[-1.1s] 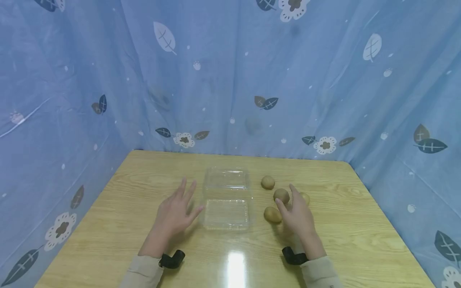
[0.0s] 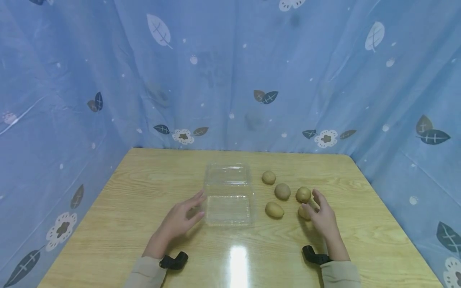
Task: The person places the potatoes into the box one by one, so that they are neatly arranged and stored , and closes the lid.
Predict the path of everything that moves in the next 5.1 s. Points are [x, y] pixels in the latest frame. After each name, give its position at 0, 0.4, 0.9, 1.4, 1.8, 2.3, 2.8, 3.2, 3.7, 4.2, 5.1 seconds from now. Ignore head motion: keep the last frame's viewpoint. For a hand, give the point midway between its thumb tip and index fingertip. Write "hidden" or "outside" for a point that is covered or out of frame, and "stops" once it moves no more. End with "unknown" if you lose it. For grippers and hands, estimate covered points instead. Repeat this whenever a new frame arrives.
small yellow potato: [305, 212] [305, 212] [306, 211] [305, 210] [305, 206] [290, 202] [273, 195] [255, 192] [234, 192] [217, 192] [213, 198]
right hand: [311, 197] [308, 207] [307, 209] [306, 206] [304, 203] [292, 201] [273, 196] [255, 192] [233, 191] [217, 192] [210, 198]

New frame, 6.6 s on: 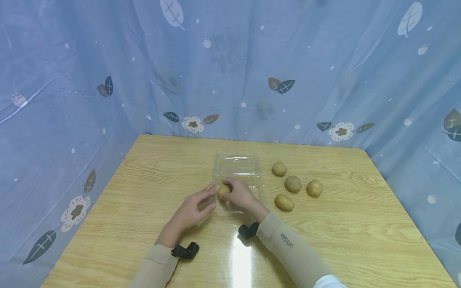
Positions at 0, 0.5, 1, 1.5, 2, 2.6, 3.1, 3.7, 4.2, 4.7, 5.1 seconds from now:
oval yellow potato: [285, 202] [285, 202] [285, 202] [285, 202] [285, 202] [285, 202] [284, 203] [285, 203] [284, 201] [277, 197] [265, 195]
right hand: [222, 190] [222, 187] [231, 179] [258, 176] [284, 188] [290, 200] [286, 202] [285, 202] [284, 201] [278, 197] [266, 195]

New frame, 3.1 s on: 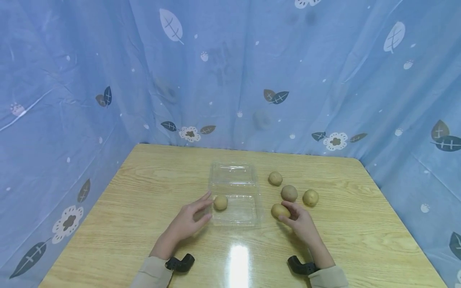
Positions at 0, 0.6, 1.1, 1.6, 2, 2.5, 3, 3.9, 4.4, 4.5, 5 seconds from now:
oval yellow potato: [280, 212] [281, 211] [280, 210] [273, 205] [262, 203] [249, 200] [239, 193] [237, 197] stops
right hand: [282, 211] [282, 211] [280, 209] [274, 205] [263, 204] [250, 200] [239, 192] [236, 195] [236, 196] stops

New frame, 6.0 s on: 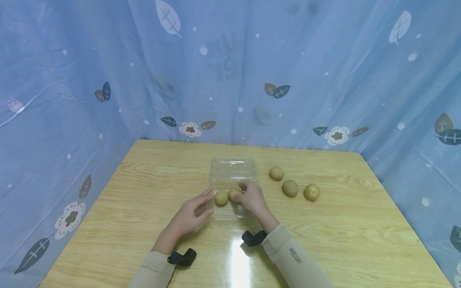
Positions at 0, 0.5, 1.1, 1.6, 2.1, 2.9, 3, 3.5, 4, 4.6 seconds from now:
right hand: [236, 190] [243, 183] [282, 185] [308, 184] [319, 187] [316, 191] [316, 192] [316, 192] [317, 192] [315, 184]

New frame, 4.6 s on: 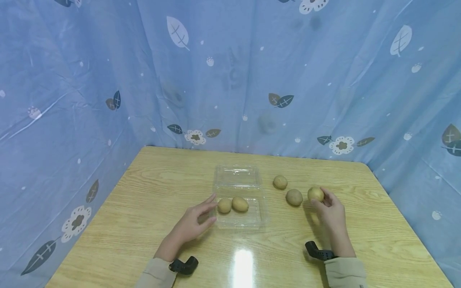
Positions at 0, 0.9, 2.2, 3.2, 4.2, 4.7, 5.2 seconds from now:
round yellow potato: [316, 195] [295, 191] [262, 193] [255, 195] [253, 197] stops
right hand: [320, 193] [297, 190] [263, 194] [255, 194] [253, 197] stops

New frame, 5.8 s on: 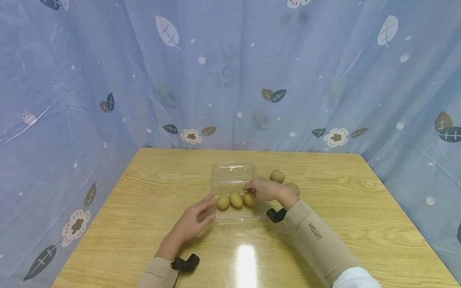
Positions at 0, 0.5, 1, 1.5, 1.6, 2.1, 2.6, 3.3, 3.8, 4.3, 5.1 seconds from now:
round brownish potato: [292, 190] [292, 190] [292, 190] [292, 190] [292, 190] [292, 190] [292, 190] [290, 191] [288, 188] [280, 185] [250, 192]
right hand: [250, 196] [249, 194] [250, 190] [265, 182] [270, 181] [288, 181] [292, 185] [292, 188] [290, 185] [281, 184] [249, 191]

